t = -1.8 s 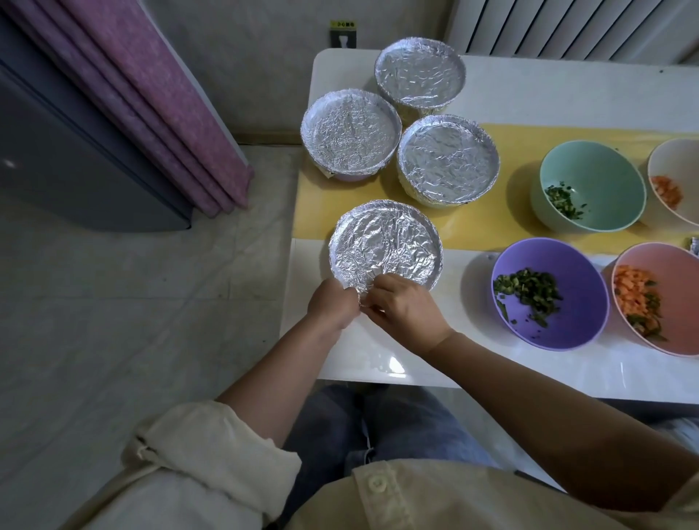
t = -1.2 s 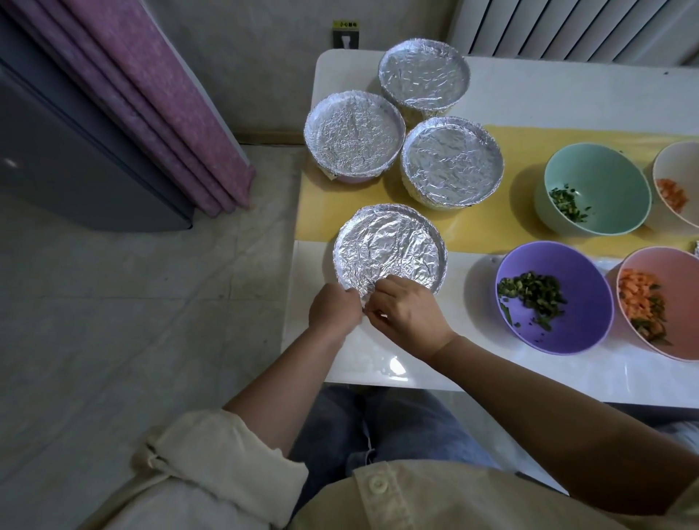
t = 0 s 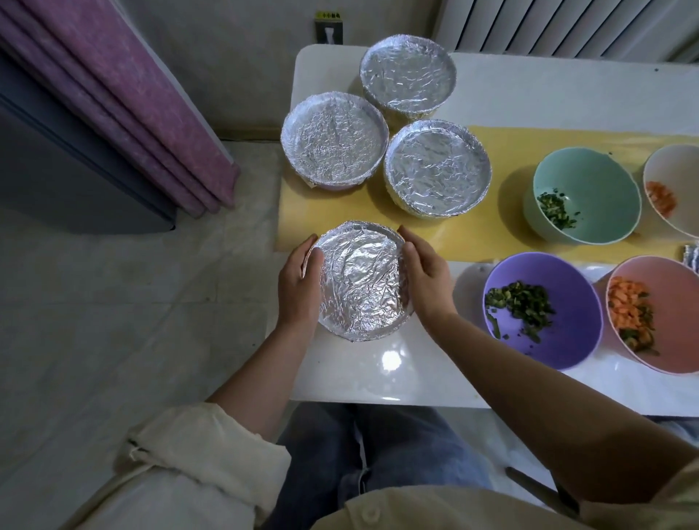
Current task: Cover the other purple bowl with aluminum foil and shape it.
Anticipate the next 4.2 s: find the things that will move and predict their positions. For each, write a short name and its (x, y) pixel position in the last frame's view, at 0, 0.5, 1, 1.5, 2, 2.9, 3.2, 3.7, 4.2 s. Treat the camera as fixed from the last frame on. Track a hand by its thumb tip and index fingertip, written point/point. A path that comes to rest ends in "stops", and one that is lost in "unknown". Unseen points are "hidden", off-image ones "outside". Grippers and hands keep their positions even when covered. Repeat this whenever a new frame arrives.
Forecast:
foil-covered bowl: (359, 281) (360, 281) (363, 284) (362, 287) (337, 256) (340, 271) (335, 265) stops
left hand: (318, 252)/(317, 237) (316, 248)/(327, 265) (325, 232)/(336, 225) (350, 227)/(349, 243) (291, 229)/(288, 252) (277, 262)/(295, 280) (273, 264)/(289, 276) (272, 255)/(284, 259) (276, 253)/(287, 257)
right hand: (406, 246)/(402, 230) (402, 242)/(391, 233) (383, 227)/(370, 223) (375, 233)/(365, 233) (381, 220)/(371, 214) (399, 229)/(399, 220) (389, 257)/(378, 262) (387, 246)/(379, 242) (382, 241)/(381, 234)

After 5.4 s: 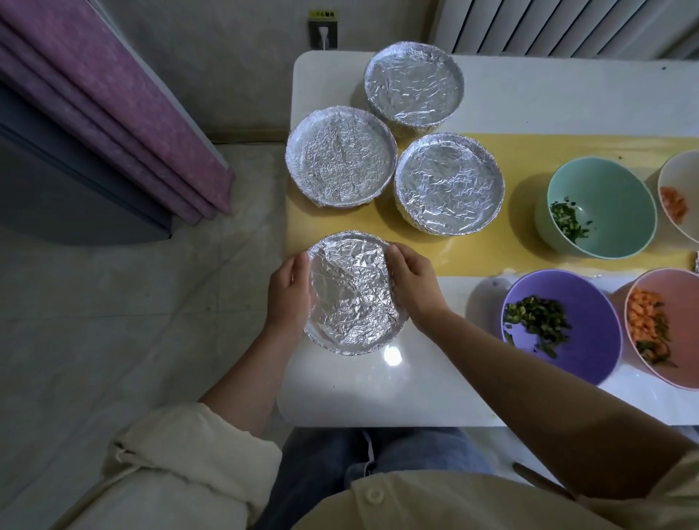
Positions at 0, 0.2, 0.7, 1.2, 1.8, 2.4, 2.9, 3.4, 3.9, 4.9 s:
foil-covered bowl: (352, 292) (352, 292) (352, 270) (347, 275) (345, 272) (345, 267) (344, 263) (340, 263) (336, 263) (346, 265)
left hand: (303, 253)/(308, 277) (303, 252)/(307, 279) (296, 239)/(292, 234) (288, 272)/(296, 263) (289, 264)/(293, 258) (311, 292)/(319, 287) (309, 315)/(325, 313) (355, 323)/(377, 333) (351, 323)/(364, 318) (367, 317)/(390, 329)
right hand: (386, 245)/(371, 249) (387, 244)/(374, 261) (406, 246)/(396, 261) (398, 244)/(385, 244) (396, 250)/(382, 243) (399, 271)/(385, 262) (390, 306)/(379, 305) (387, 301)/(388, 288) (393, 287)/(389, 294) (400, 288)/(397, 290)

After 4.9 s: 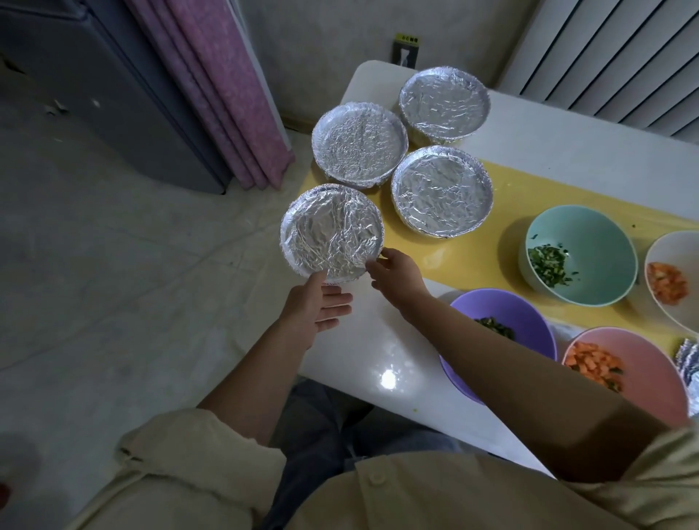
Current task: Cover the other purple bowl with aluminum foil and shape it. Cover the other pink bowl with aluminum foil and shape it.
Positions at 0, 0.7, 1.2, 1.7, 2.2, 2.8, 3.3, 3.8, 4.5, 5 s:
purple bowl of chopped greens: (502, 331) (474, 341) (454, 336) (451, 332) (451, 332) (451, 332) (451, 332) (451, 332) (451, 332) hidden
pink bowl of diced carrots: (627, 373) (627, 373) (627, 373) (616, 390) (611, 389) (624, 388) stops
aluminum foil sheet: (689, 366) (689, 366) (689, 366) (689, 366) (689, 366) outside outside outside outside (506, 348)
left hand: (327, 273)/(344, 292) (428, 336)/(438, 337) (414, 332)/(399, 308) (611, 373)/(625, 360) (670, 393)/(698, 375) outside outside/(688, 379) outside outside/(688, 340) (480, 300)/(459, 329)
right hand: (365, 261)/(366, 266) (525, 320)/(514, 298) (507, 353)/(520, 322) (681, 394)/(673, 369) (677, 422)/(664, 398) outside outside outside outside (572, 332)/(569, 327)

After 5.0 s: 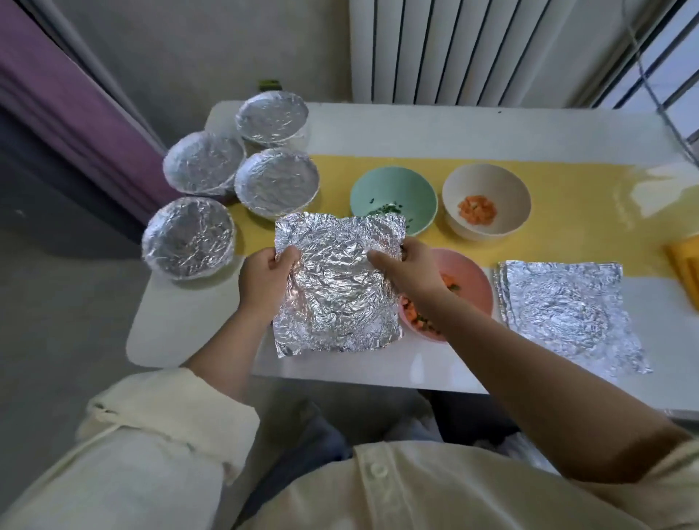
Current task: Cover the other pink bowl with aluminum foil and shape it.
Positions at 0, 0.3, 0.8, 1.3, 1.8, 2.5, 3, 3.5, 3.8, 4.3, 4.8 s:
purple bowl of chopped greens: hidden hidden hidden hidden hidden hidden hidden hidden (308, 295) (308, 298) (314, 273)
aluminum foil sheet: (339, 283) (307, 297) (311, 298) (309, 294) (310, 296) (310, 298) (308, 295) (306, 295) (311, 300) (312, 302) (318, 275)
left hand: (296, 247)/(279, 272) (263, 264)/(253, 288) (257, 269)/(258, 284) (246, 268)/(254, 283) (248, 273)/(260, 286) (250, 275)/(266, 277) (236, 277)/(237, 282) (294, 269)/(290, 245) (284, 264)/(285, 246) (270, 264)/(279, 276) (266, 266)/(265, 257)
right hand: (362, 248)/(384, 254) (330, 256)/(350, 261) (349, 253)/(357, 258) (344, 248)/(350, 265) (343, 243)/(344, 269) (342, 244)/(343, 253) (350, 239)/(350, 250) (311, 264)/(316, 240) (320, 257)/(319, 242) (329, 255)/(322, 262) (363, 260)/(358, 255)

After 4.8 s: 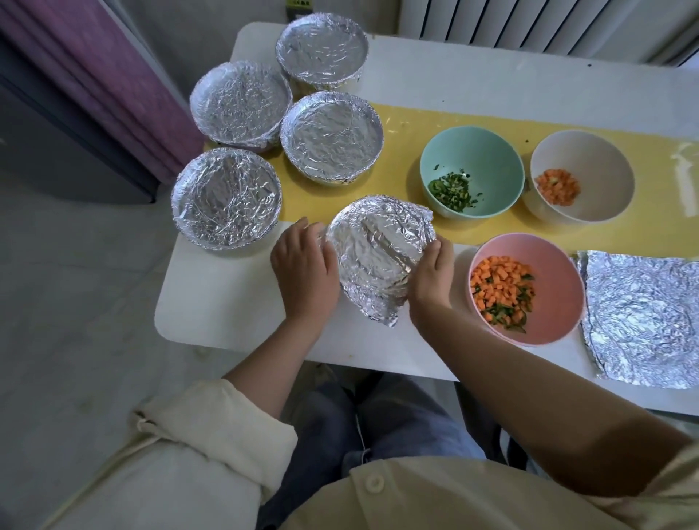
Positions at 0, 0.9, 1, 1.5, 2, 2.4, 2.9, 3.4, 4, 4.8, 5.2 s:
left hand: (326, 243)/(319, 231) (339, 242)/(322, 218) (326, 241)/(319, 219) (319, 238)/(326, 258) (329, 234)/(310, 219) (336, 240)/(323, 218) (311, 242)/(323, 236) (328, 236)/(314, 223) (325, 232)/(323, 214) (320, 235)/(319, 231) (307, 257)/(311, 261)
right hand: (437, 243)/(427, 235) (398, 223)/(399, 201) (402, 219)/(396, 205) (405, 213)/(395, 229) (422, 234)/(420, 223) (391, 211)/(386, 195) (400, 205)/(399, 224) (431, 242)/(418, 245) (413, 207)/(404, 198) (404, 204)/(405, 188) (353, 318)/(358, 287)

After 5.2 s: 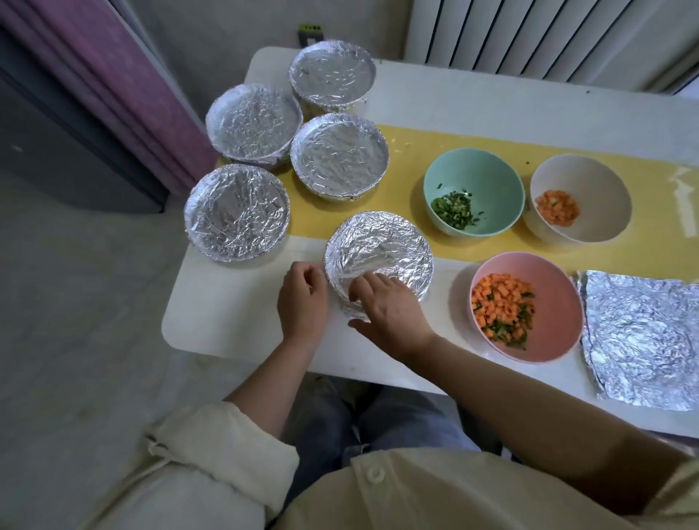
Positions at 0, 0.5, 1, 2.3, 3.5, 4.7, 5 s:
purple bowl of chopped greens: (379, 261) (378, 262) (377, 263) (378, 260) (370, 262) (365, 265) (365, 264)
aluminum foil sheet: (379, 258) (378, 258) (377, 259) (378, 256) (370, 258) (364, 260) (365, 260)
left hand: (313, 270)/(317, 274) (342, 277)/(331, 312) (341, 291)/(345, 315) (338, 272)/(333, 295) (334, 285)/(336, 305) (328, 292)/(333, 303) (328, 282)/(332, 306)
right hand: (355, 331)/(362, 301) (361, 310)/(370, 314) (352, 304)/(366, 314) (362, 307)/(367, 315) (349, 315)/(356, 312) (353, 326)/(358, 310) (358, 311)/(363, 317)

